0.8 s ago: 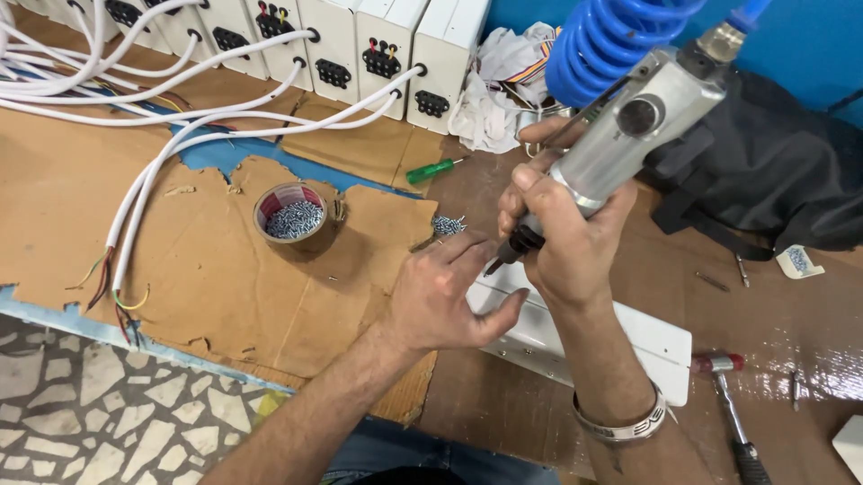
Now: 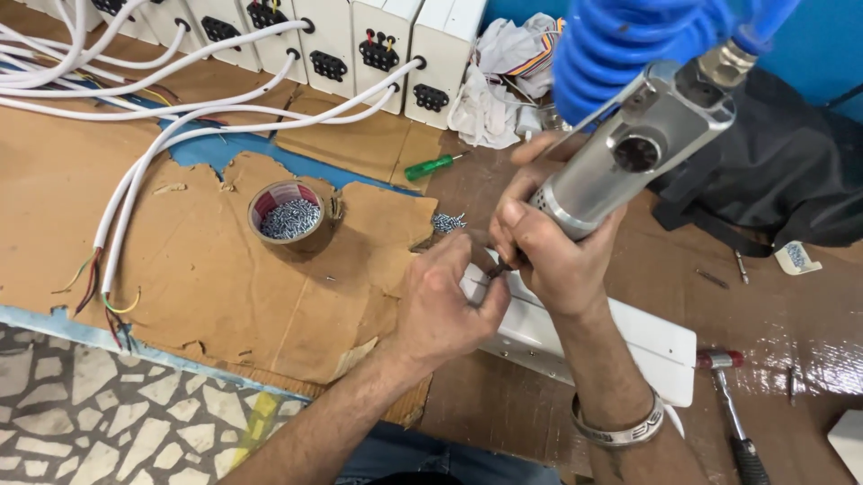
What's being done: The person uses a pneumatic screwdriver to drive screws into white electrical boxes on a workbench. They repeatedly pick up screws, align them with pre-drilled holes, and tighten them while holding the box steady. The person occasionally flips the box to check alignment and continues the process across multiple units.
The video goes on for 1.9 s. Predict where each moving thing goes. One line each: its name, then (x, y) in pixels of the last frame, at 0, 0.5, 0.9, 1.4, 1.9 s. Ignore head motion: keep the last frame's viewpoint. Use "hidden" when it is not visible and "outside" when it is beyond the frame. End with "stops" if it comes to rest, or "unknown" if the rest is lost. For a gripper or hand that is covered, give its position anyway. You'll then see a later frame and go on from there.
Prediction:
silver pneumatic screwdriver: (607, 172) (609, 179) (612, 181) (611, 183) (608, 190)

